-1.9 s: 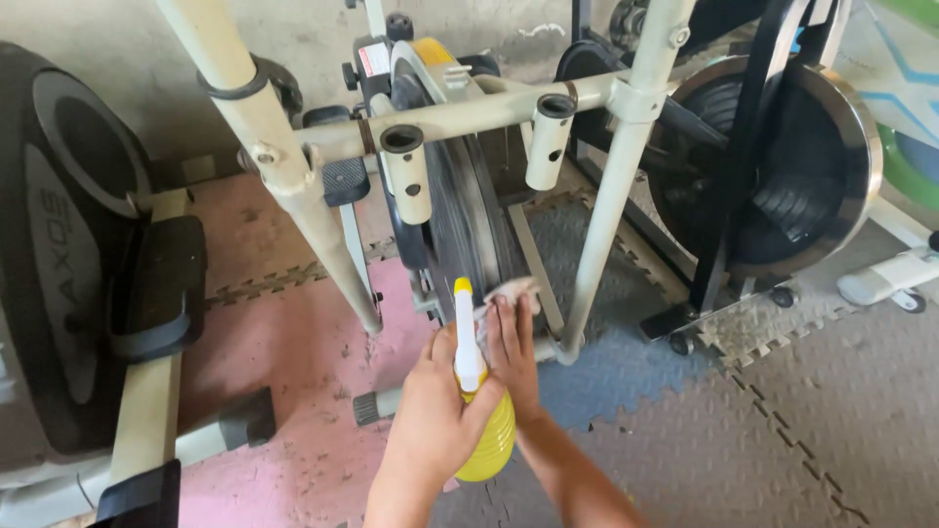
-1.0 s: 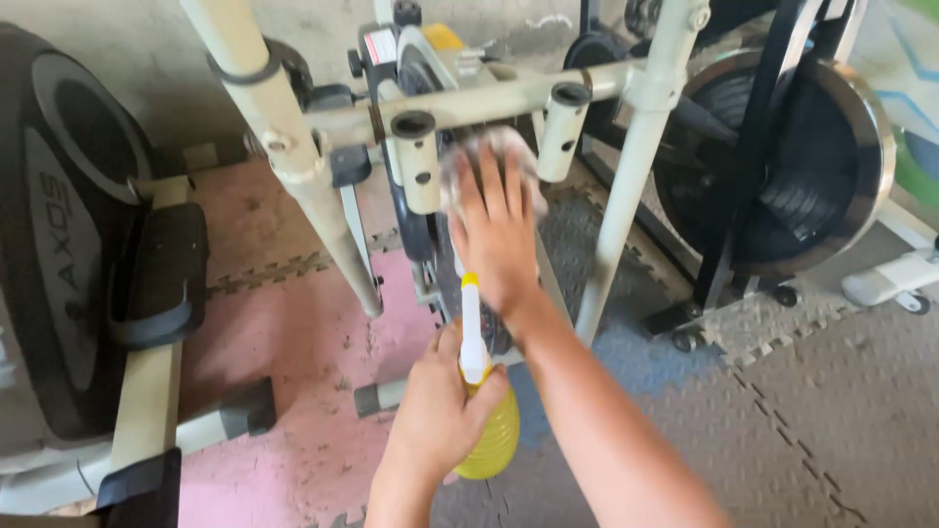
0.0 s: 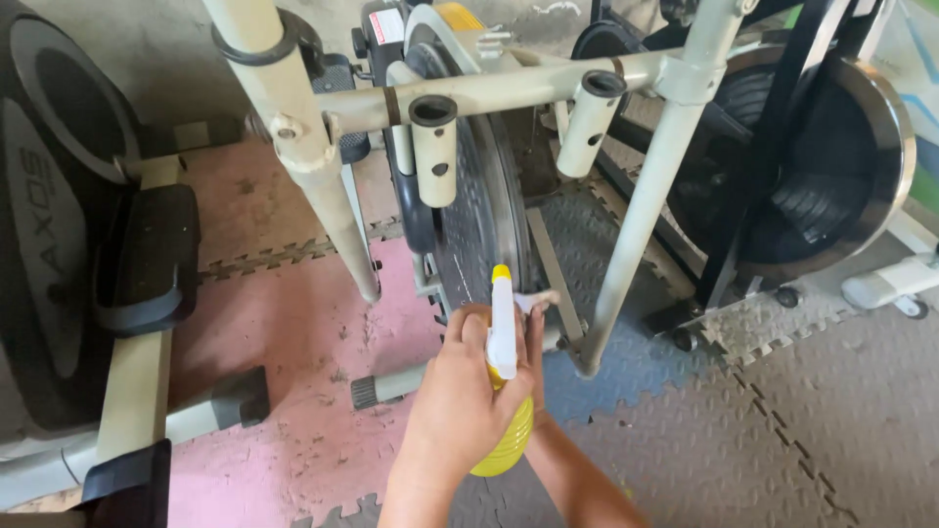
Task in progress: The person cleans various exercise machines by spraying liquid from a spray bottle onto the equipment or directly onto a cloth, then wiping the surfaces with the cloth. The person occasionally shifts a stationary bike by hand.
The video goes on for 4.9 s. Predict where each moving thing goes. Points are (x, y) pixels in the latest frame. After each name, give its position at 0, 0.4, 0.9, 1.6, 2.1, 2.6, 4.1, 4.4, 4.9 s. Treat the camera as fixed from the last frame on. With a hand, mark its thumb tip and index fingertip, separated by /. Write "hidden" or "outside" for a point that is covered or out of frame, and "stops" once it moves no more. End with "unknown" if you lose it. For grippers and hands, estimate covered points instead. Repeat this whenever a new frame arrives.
yellow spray bottle: (505, 400) (508, 396) (516, 397) (514, 395) (515, 399) (515, 381) (502, 384) (505, 379) (514, 388)
white cleaning cloth: (534, 302) (505, 228) (522, 260) (516, 247) (542, 331) (547, 303) (540, 291) (487, 174) (513, 243)
left hand: (524, 370)/(499, 323) (527, 365)/(491, 312) (535, 371)/(495, 318) (533, 367)/(499, 310) (534, 363)/(499, 319) (537, 362)/(497, 312) (519, 353)/(493, 306) (519, 351)/(486, 290) (534, 359)/(497, 291)
right hand: (483, 346)/(500, 309) (485, 277)/(490, 226) (480, 308)/(489, 256) (484, 298)/(499, 247) (481, 375)/(494, 338) (481, 360)/(501, 319) (485, 338)/(500, 304) (477, 232)/(475, 161) (482, 291)/(489, 240)

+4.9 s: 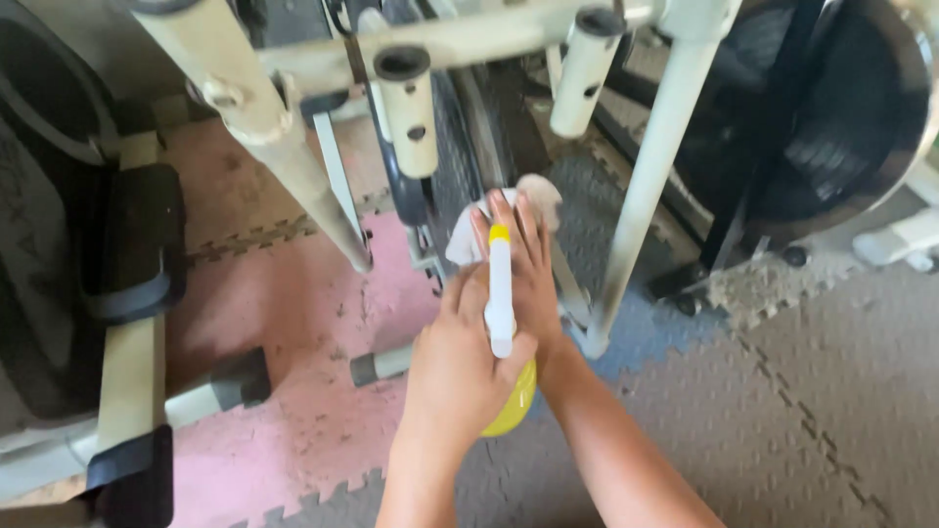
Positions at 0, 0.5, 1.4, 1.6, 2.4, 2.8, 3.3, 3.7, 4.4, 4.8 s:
yellow spray bottle: (508, 367) (505, 369) (491, 384) (496, 383) (500, 385) (490, 377) (491, 379) (501, 379) (540, 368) (582, 381)
white cleaning cloth: (506, 216) (526, 249) (490, 138) (533, 262) (526, 258) (498, 197) (485, 182) (533, 248) (643, 82) (615, 249)
left hand: (529, 336)/(489, 267) (526, 340)/(484, 273) (510, 353)/(469, 296) (518, 351)/(473, 286) (520, 352)/(480, 292) (506, 341)/(467, 301) (509, 344)/(475, 296) (516, 341)/(480, 303) (556, 343)/(525, 284) (597, 353)/(569, 300)
right hand: (475, 267)/(481, 213) (474, 275)/(478, 225) (463, 198)/(459, 123) (476, 313)/(490, 276) (480, 300)/(486, 264) (467, 250)/(482, 180) (477, 233)/(475, 159) (516, 249)/(547, 184) (665, 145)/(677, 92) (594, 293)/(584, 281)

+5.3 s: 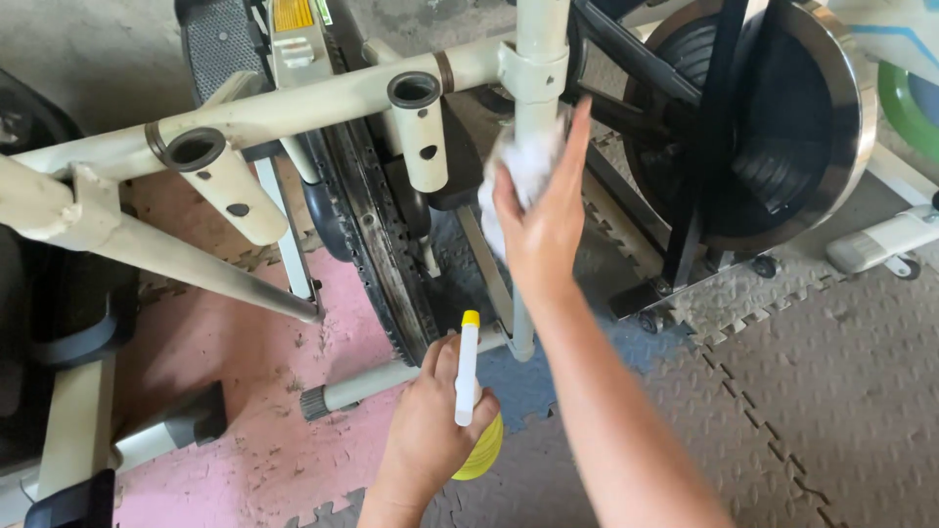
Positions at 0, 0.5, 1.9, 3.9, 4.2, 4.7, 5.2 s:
yellow spray bottle: (474, 424) (344, 425) (220, 423) hidden hidden hidden hidden
white cleaning cloth: (519, 176) (522, 361) (328, 309) hidden hidden hidden hidden
left hand: (491, 397)/(458, 338) (359, 395)/(330, 347) (231, 403)/(196, 356) unknown
right hand: (497, 172)/(574, 119) (541, 346)/(561, 325) (324, 290)/(347, 274) unknown

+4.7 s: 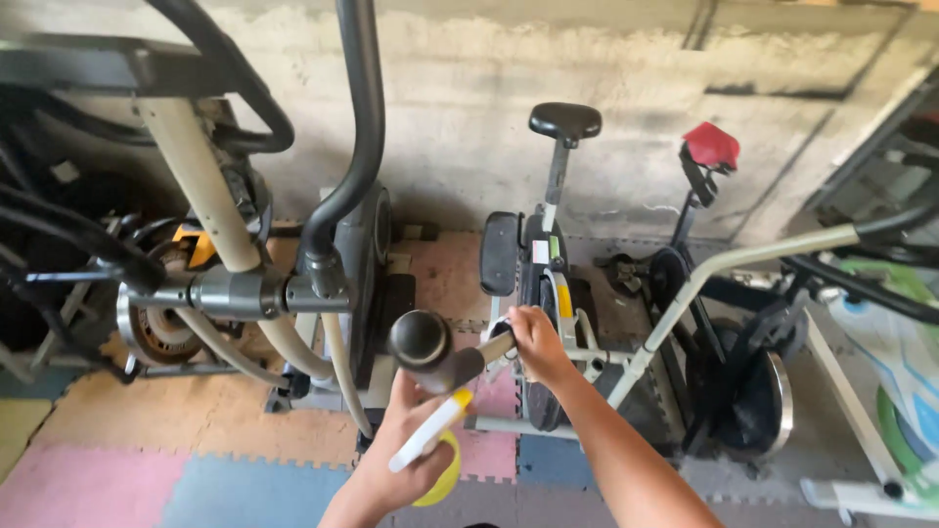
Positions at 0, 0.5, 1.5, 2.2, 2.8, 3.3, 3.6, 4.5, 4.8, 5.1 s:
yellow spray bottle: (434, 452) (446, 434) (498, 376) (529, 403) (532, 379) (559, 356) (582, 325) (562, 336) (560, 339) (554, 331)
white cleaning cloth: (506, 337) (473, 326) (503, 329) (531, 335) (507, 344) (529, 327) (524, 319) (538, 323) (519, 338) (500, 314)
left hand: (439, 445)/(468, 404) (443, 435)/(457, 379) (492, 376)/(487, 339) (516, 391)/(517, 359) (520, 364)/(517, 336) (538, 337)/(495, 313) (554, 316)/(519, 298) (540, 332)/(502, 310) (537, 338)/(499, 318) (540, 330)/(502, 309)
right hand: (509, 312)/(508, 322) (473, 329)/(470, 305) (519, 297)/(506, 308) (537, 308)/(520, 318) (497, 315)/(495, 321) (519, 297)/(515, 318) (530, 313)/(524, 311) (537, 291)/(523, 306) (511, 331)/(507, 326) (505, 298)/(496, 308)

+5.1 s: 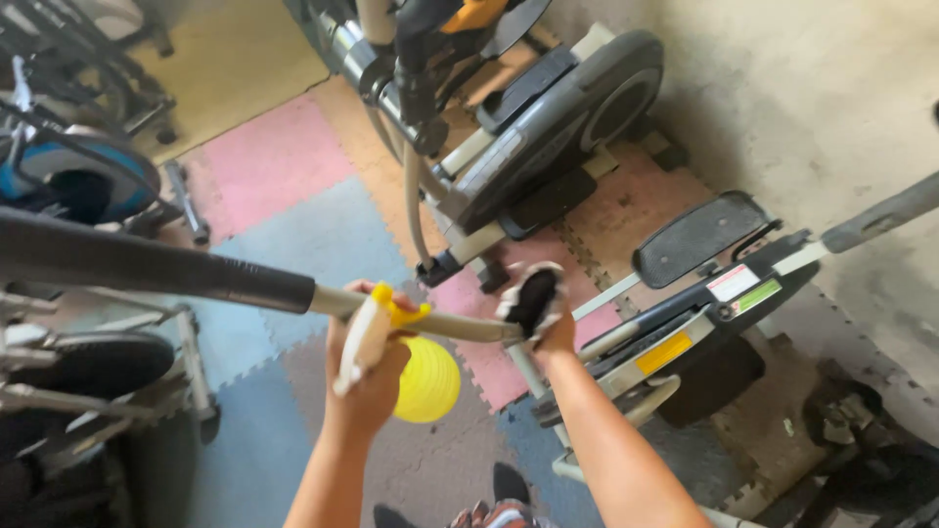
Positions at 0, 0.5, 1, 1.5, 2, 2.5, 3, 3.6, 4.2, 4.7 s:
yellow spray bottle: (409, 367) (505, 396) (515, 370) (509, 355) (542, 397) (576, 421) (563, 408) (590, 404) (605, 377) (598, 354)
white cleaning cloth: (533, 299) (541, 360) (550, 328) (559, 326) (639, 347) (645, 327) (630, 353) (621, 369) (657, 372) (698, 351)
left hand: (401, 350)/(384, 290) (502, 391)/(525, 363) (512, 368)/(536, 342) (511, 349)/(533, 324) (542, 391)/(555, 358) (585, 432)/(606, 405) (570, 421)/(599, 397) (588, 415)/(621, 396) (607, 382)/(638, 360) (604, 357)/(628, 338)
right hand: (555, 292)/(537, 291) (536, 359)/(566, 334) (542, 343)/(560, 324) (550, 348)/(568, 328) (599, 356)/(648, 341) (626, 333)/(672, 316) (606, 373)/(641, 350) (599, 369)/(645, 363) (613, 378)/(661, 362) (676, 347)/(713, 350)

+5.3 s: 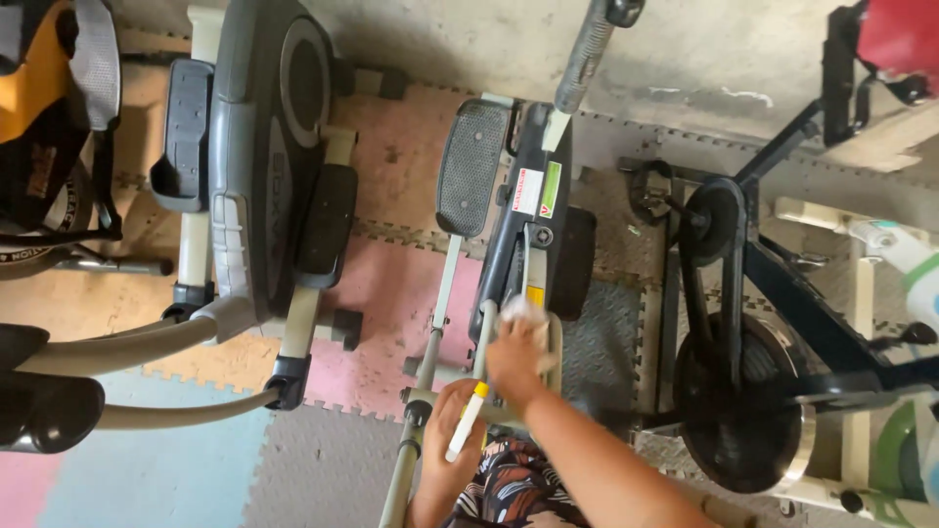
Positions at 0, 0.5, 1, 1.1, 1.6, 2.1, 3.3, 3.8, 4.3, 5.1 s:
yellow spray bottle: (467, 424) (463, 428) (454, 426) (454, 424) (464, 438) (501, 482) (505, 447) (501, 520) outside outside
white cleaning cloth: (524, 320) (490, 319) (468, 312) (470, 318) (458, 352) (537, 378) (550, 310) (551, 332) (513, 397) outside
left hand: (473, 421)/(477, 386) (468, 421)/(472, 389) (462, 415)/(462, 388) (459, 417)/(462, 385) (467, 431)/(470, 397) (502, 475)/(516, 439) (511, 439)/(522, 404) (507, 521)/(525, 479) outside outside
right hand: (499, 353)/(503, 335) (464, 376)/(470, 342) (476, 313)/(479, 309) (476, 313)/(478, 310) (462, 377)/(457, 360) (544, 401)/(558, 376) (541, 327)/(548, 328) (542, 352)/(562, 350) (512, 410)/(517, 391) outside

